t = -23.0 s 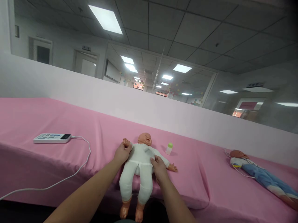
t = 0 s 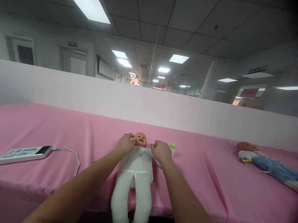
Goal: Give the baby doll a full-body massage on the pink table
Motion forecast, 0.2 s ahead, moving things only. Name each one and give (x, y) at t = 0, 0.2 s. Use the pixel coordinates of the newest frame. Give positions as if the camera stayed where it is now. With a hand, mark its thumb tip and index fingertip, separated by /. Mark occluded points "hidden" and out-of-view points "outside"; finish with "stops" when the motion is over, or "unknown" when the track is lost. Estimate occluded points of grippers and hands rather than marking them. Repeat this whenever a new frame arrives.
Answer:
left hand: (134, 140)/(134, 138) (140, 137)/(139, 134)

